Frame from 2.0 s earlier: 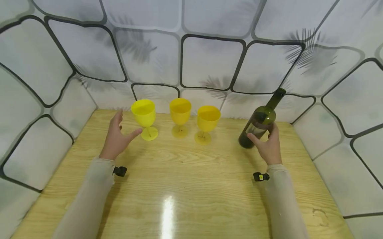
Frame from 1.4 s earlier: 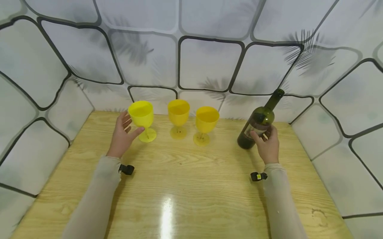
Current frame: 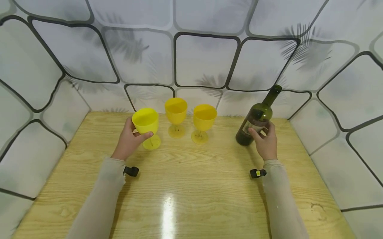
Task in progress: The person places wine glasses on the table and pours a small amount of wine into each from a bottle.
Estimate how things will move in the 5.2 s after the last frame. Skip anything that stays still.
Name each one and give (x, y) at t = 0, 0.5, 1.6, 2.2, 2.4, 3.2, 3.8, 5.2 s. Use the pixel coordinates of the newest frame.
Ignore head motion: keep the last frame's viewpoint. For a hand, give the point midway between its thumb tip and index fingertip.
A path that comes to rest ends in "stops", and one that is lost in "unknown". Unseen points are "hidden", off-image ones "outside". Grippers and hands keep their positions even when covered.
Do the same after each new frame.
yellow plastic wine glass: (147, 127) (157, 133) (185, 149) (186, 149) (186, 148) (186, 148) stops
dark green wine bottle: (256, 120) (256, 120) (256, 120) (256, 120) (256, 120) (257, 121) (254, 127) (250, 134)
left hand: (146, 124) (157, 130) (185, 146) (188, 141) (189, 142) (187, 141) stops

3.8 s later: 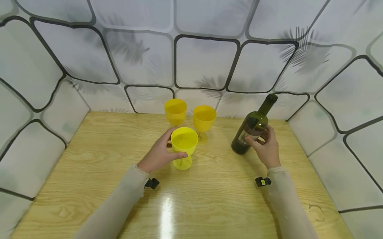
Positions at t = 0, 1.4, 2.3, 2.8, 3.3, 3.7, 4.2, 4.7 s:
dark green wine bottle: (253, 128) (249, 135) (245, 138) (243, 137) (239, 137) stops
right hand: (253, 130) (245, 136) (240, 139) (239, 138) (235, 137) (234, 138) (235, 138) (237, 137)

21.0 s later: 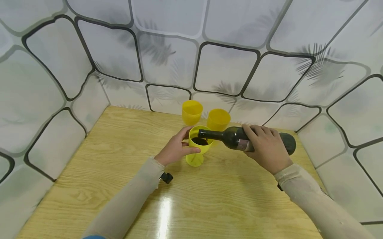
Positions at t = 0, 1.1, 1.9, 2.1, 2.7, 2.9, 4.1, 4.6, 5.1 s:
dark green wine bottle: (248, 139) (248, 139) (246, 140) (243, 141) (235, 144) (235, 143) (254, 137) (258, 139) (260, 140)
right hand: (244, 140) (244, 139) (242, 140) (241, 141) (233, 145) (232, 144) (250, 136) (255, 136) (256, 138)

